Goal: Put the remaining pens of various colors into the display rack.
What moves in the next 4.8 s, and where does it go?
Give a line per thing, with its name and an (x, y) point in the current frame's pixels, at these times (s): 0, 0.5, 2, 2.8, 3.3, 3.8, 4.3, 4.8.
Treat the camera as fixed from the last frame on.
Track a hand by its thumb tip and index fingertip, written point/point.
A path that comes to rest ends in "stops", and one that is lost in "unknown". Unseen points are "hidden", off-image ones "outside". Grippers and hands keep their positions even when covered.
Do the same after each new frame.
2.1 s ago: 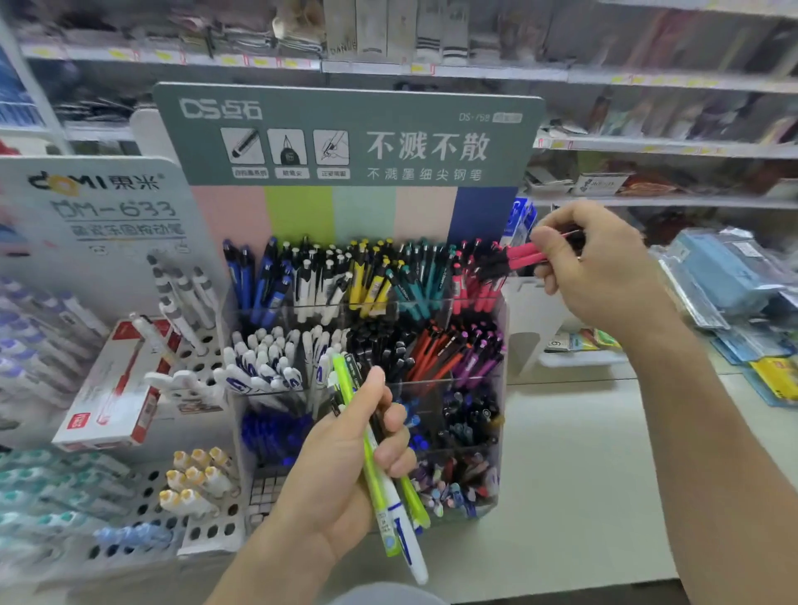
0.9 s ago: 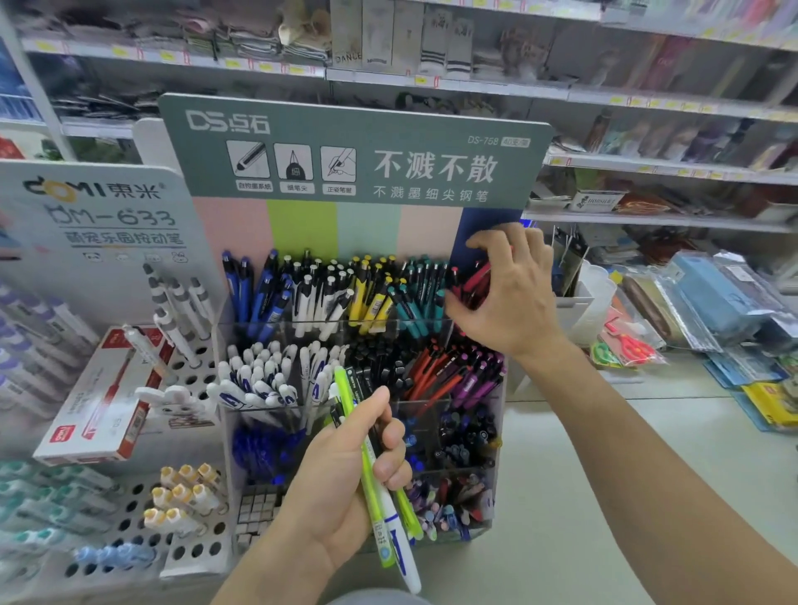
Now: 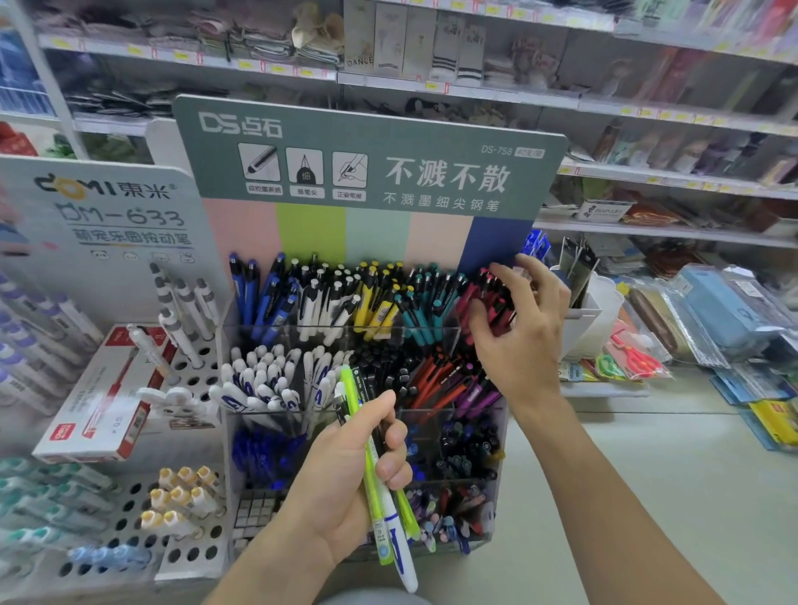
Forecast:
white pen with blue trim: (387, 504) (381, 507) (388, 469) (344, 469) (400, 469) (343, 535) (403, 407) (340, 357)
white pen with blue trim: hidden hidden hidden (322, 486) (323, 523) (340, 510) (388, 400) (328, 354)
lime green pen: (369, 467) (363, 466) (341, 447) (338, 485) (334, 526) (342, 573) (285, 512) (240, 493)
lime green pen: (397, 492) (393, 494) (349, 439) (343, 467) (345, 520) (347, 561) (296, 527) (250, 516)
slim black pen: (369, 405) (364, 406) (351, 431) (345, 447) (355, 512) (353, 564) (274, 523) (224, 474)
white pen with black grip: hidden hidden (340, 471) (318, 522) (312, 549) (317, 552) (268, 572) (235, 539)
left hand: (402, 397)/(396, 418) (393, 393)/(391, 417) (370, 446)/(381, 425) (337, 464)/(361, 436) (342, 489)/(385, 488) (347, 483)/(390, 509) (313, 427)/(331, 481) (265, 426)/(285, 436)
right hand: (479, 298)/(495, 269) (486, 301)/(513, 271) (392, 500)/(400, 485) (351, 519)/(366, 509) (413, 441)/(420, 395) (348, 474)/(353, 464) (443, 379)/(439, 366) (355, 340)/(350, 330)

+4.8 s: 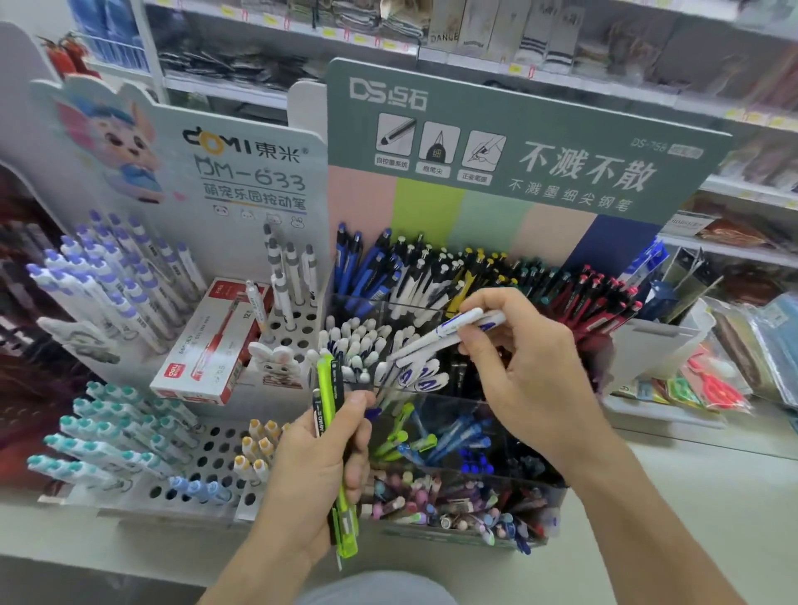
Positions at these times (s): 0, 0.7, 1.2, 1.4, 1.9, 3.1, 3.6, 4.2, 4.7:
white pen with blue trim: (446, 342) (392, 368) (403, 371) (408, 373) (422, 378) hidden hidden hidden hidden
white pen with blue trim: (434, 337) (385, 359) (395, 364) (399, 366) (412, 372) hidden hidden hidden hidden
lime green pen: (337, 457) (338, 453) (350, 458) (371, 462) (420, 450) (541, 466) (434, 521) (411, 486) (449, 424)
lime green pen: (345, 480) (352, 472) (364, 460) (366, 446) (437, 441) (434, 418) (423, 487) (416, 475) (450, 410)
slim black pen: (323, 437) (337, 417) (352, 431) (374, 433) (436, 479) (351, 454) (400, 450) (351, 455) (304, 461)
white pen with black grip: (332, 499) (319, 465) (325, 477) (339, 487) (389, 503) (342, 512) (381, 497) (343, 508) (304, 519)
left hand: (366, 397)/(376, 409) (364, 395)/(362, 414) (373, 415)/(386, 408) (389, 430)/(401, 409) (440, 464)/(452, 485) (394, 457)/(401, 461) (445, 472)/(443, 464) (402, 453)/(398, 455) (338, 449)/(345, 466)
right hand: (463, 326)/(461, 316) (399, 355)/(411, 336) (384, 347)/(398, 327) (411, 354)/(407, 341) (457, 406)/(446, 379) (614, 455)/(598, 415) (458, 457)/(453, 450) (431, 506)/(434, 447) (489, 441)/(486, 428)

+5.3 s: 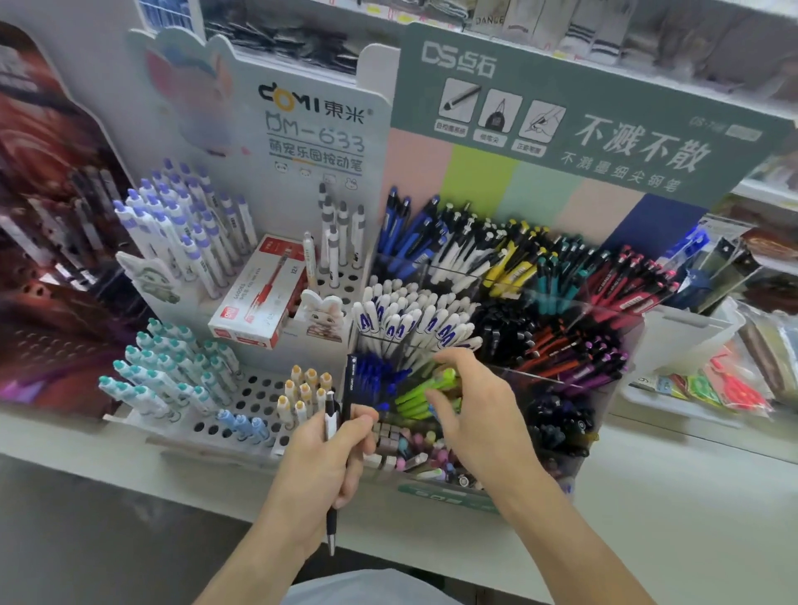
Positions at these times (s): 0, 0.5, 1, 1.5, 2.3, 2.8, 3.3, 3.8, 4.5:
slim black pen: (347, 405) (360, 409) (362, 399) (383, 424) (591, 318) (501, 326) (547, 311) (502, 322) hidden
white pen with black grip: (332, 468) (338, 474) (341, 463) (368, 458) (410, 423) (445, 393) (446, 390) (469, 369) (570, 245)
left hand: (363, 416)/(374, 428) (378, 425)/(386, 433) (379, 417)/(386, 426) (399, 420)/(413, 403) (417, 396)/(451, 386) (452, 367)/(473, 367) (455, 366)/(476, 363) (471, 351)/(483, 337) (462, 295)/(454, 246)
right hand: (426, 391)/(431, 358) (431, 403)/(438, 380) (414, 385)/(425, 375) (442, 385)/(447, 380) (621, 313)/(664, 291) (496, 354)/(526, 284) (569, 293)/(588, 269) (503, 349)/(512, 333) (613, 243)/(646, 231)

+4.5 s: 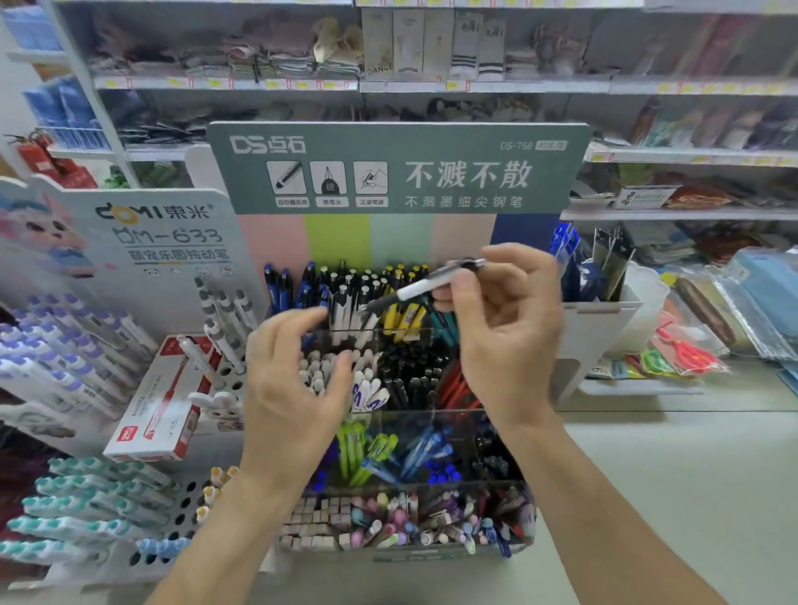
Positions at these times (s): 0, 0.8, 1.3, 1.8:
white pen with black grip: (420, 287) (335, 302) (349, 308) hidden
left hand: (345, 356)/(322, 311) (298, 294)/(311, 263) (327, 316)/(325, 265) (361, 321)/(353, 268)
right hand: (458, 275)/(480, 258) (346, 313)/(340, 264) (398, 309)/(411, 260) (476, 305)/(489, 263)

